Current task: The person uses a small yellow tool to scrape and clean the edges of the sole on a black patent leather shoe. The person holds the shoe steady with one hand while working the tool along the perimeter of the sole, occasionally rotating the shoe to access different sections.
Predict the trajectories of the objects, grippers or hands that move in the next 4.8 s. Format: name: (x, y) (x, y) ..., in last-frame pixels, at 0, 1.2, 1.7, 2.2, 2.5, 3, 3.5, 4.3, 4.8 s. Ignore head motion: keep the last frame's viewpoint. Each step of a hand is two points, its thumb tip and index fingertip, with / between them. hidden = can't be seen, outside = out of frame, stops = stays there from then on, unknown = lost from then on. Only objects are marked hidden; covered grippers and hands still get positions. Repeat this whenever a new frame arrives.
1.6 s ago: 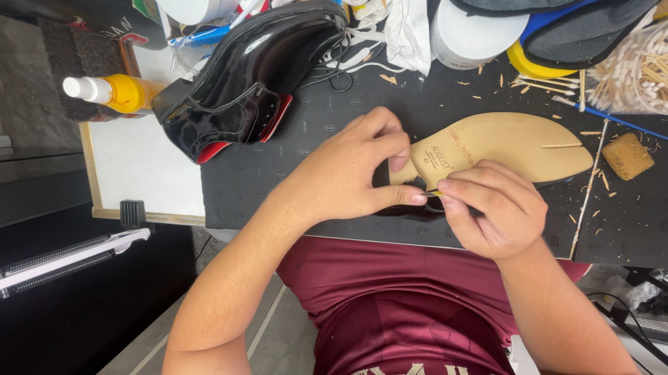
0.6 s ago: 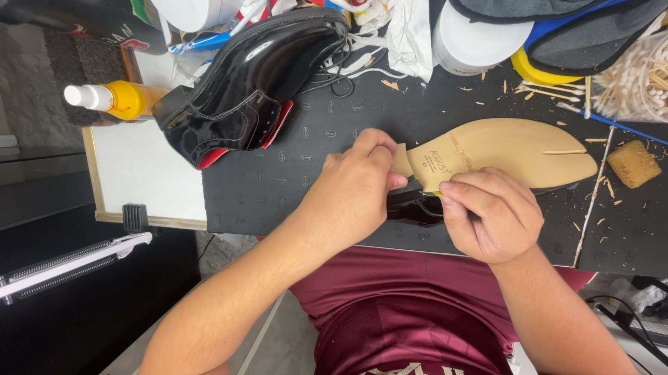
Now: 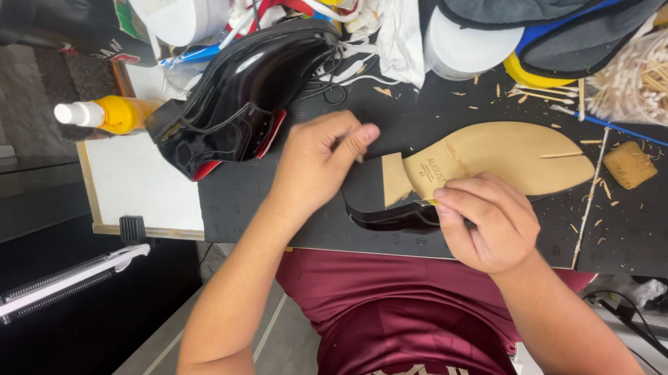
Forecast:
black patent shoe with tan sole: (470, 170) (475, 160) (478, 159) stops
small yellow craft knife: (431, 202) (422, 200) (415, 201) (425, 193) (433, 199) (429, 198) (434, 193) stops
left hand: (371, 135)/(358, 149) (420, 213)/(382, 150) (418, 215)/(384, 154) stops
right hand: (436, 194)/(445, 189) (431, 205)/(428, 194) (424, 209)/(423, 192) (439, 203)/(439, 186) (437, 210)/(428, 194) (424, 214)/(423, 197) (434, 212)/(429, 196) (426, 218)/(420, 202) (429, 210)/(430, 198)

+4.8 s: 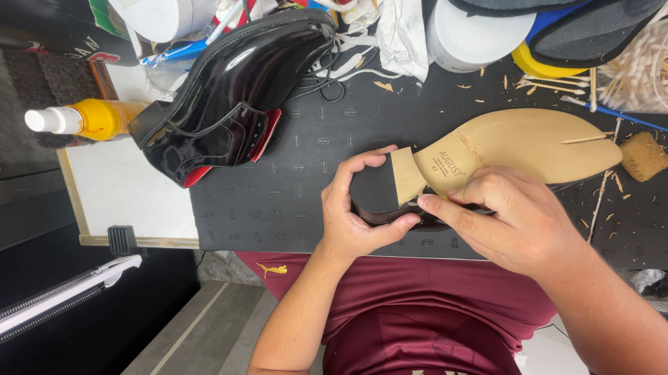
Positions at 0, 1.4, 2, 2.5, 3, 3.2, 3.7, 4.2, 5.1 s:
small yellow craft knife: (439, 198) (450, 194) (436, 205) (441, 203) (447, 203) (451, 209) (443, 200) (435, 202) (447, 199)
left hand: (420, 218)/(382, 160) (419, 217)/(383, 159) (420, 218)/(382, 160) (422, 221)/(384, 163) (413, 227)/(386, 179) (409, 220)/(396, 200) (392, 191)/(389, 171) (383, 188)/(391, 184) (396, 189)/(398, 190)
right hand: (433, 215)/(434, 203) (446, 203)/(439, 195) (426, 223)/(424, 212) (433, 220)/(431, 210) (436, 215)/(440, 211) (463, 201)/(462, 201) (456, 197)/(457, 194) (444, 197)/(441, 194) (430, 212)/(420, 196)

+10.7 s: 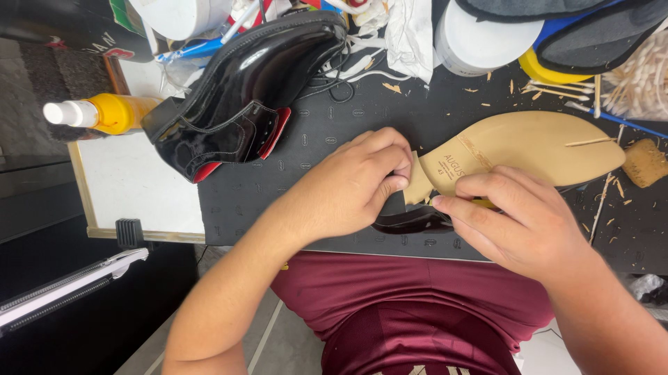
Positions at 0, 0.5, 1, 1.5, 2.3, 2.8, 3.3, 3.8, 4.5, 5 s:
black patent shoe with tan sole: (488, 160) (482, 174) (477, 171) (486, 162) (483, 153) (485, 152) (486, 151) (487, 154) (466, 183) (465, 181)
small yellow craft knife: (464, 201) (488, 170) (465, 187) (420, 202) (415, 196) (418, 196) (424, 192) (441, 188) (655, 188) (657, 173)
left hand: (407, 182)/(399, 178) (410, 200)/(398, 187) (415, 190)/(406, 191) (414, 185)/(404, 192) (412, 181)/(401, 190) (412, 181)/(403, 189) (414, 183)/(404, 188) (416, 188)/(406, 189) (424, 237)/(362, 170) (378, 228)/(358, 198)
right hand: (454, 214)/(444, 201) (499, 166)/(506, 166) (484, 199)/(488, 190) (432, 210)/(441, 198) (422, 202)/(432, 188) (424, 204)/(435, 188) (431, 200)/(447, 186) (453, 195)/(472, 187) (645, 192)/(608, 186) (569, 184)/(609, 191)

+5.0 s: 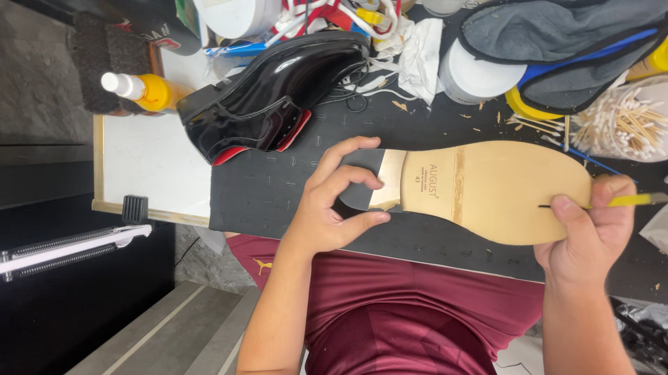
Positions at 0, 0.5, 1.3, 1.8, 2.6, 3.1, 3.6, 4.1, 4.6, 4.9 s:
black patent shoe with tan sole: (468, 190) (483, 184) (475, 183) (459, 193) (442, 189) (428, 191) (425, 190) (428, 191) (433, 192) (434, 191)
small yellow craft knife: (631, 200) (641, 194) (627, 192) (573, 212) (434, 171) (415, 166) (409, 165) (419, 166) (429, 168) (434, 169)
left hand: (388, 220)/(373, 190) (400, 214)/(383, 202) (408, 183)/(382, 163) (426, 147)/(415, 147) (424, 153)/(408, 153) (425, 153)/(412, 151) (425, 154)/(412, 152) (427, 155)/(411, 155) stops
right hand: (557, 205)/(591, 213) (578, 196)/(600, 191) (566, 207)/(588, 209) (541, 214)/(558, 221) (448, 191)/(463, 188) (428, 185)/(436, 174) (421, 183)/(432, 178) (428, 187)/(439, 179) (436, 184)/(453, 182) (441, 184)/(458, 183)

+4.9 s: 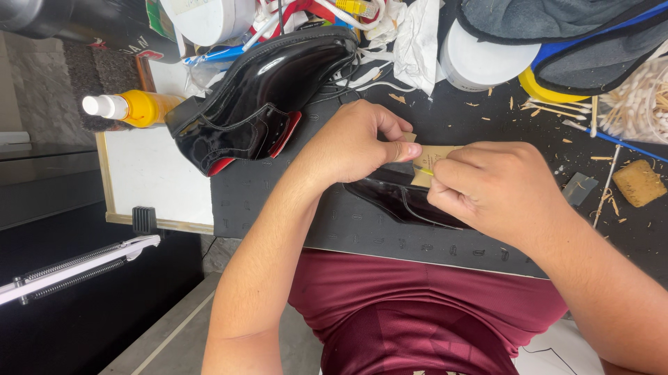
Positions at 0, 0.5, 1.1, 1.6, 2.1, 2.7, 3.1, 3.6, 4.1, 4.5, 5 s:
small yellow craft knife: (426, 172) (401, 173) (399, 170) (413, 171) (422, 171) (399, 175) (397, 172) (401, 173) (412, 175) (422, 175) (439, 174)
right hand: (434, 187)/(452, 185) (420, 191)/(425, 181) (417, 191)/(422, 181) (431, 193)/(433, 182) (440, 196)/(441, 179) (421, 194)/(426, 185) (416, 188)/(422, 180) (419, 191)/(431, 189) (427, 193)/(437, 187) (439, 194)/(460, 197) (450, 188)/(453, 176)

